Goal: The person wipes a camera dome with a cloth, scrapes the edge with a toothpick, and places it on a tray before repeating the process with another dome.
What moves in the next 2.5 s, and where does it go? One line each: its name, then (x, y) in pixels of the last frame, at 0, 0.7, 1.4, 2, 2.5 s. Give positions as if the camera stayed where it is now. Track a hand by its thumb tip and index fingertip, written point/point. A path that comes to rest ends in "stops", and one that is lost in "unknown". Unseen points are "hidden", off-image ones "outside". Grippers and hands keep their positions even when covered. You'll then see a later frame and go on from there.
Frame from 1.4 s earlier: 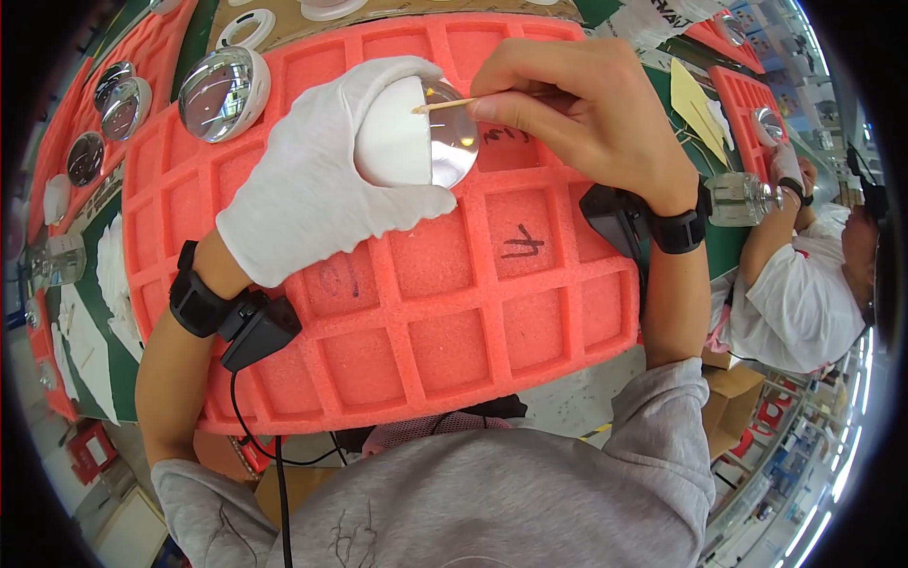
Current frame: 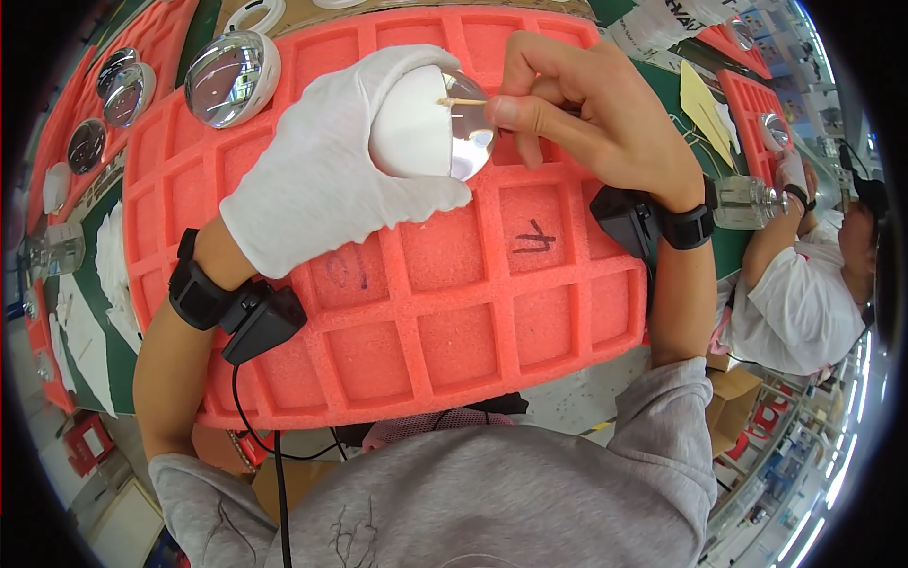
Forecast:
white and chrome camera dome: (433, 125) (433, 130) (435, 131) (419, 124) (431, 156)
long wooden toothpick: (491, 104) (513, 112) (501, 120) (478, 138) (524, 204)
left hand: (438, 196)/(456, 71) (430, 195)/(450, 66) (424, 202)/(464, 74) (407, 164)/(452, 58) (109, 143)/(119, 82)
right hand: (500, 104)/(530, 113) (494, 112)/(519, 112) (504, 126)/(520, 137) (480, 140)/(479, 172) (468, 372)/(475, 303)

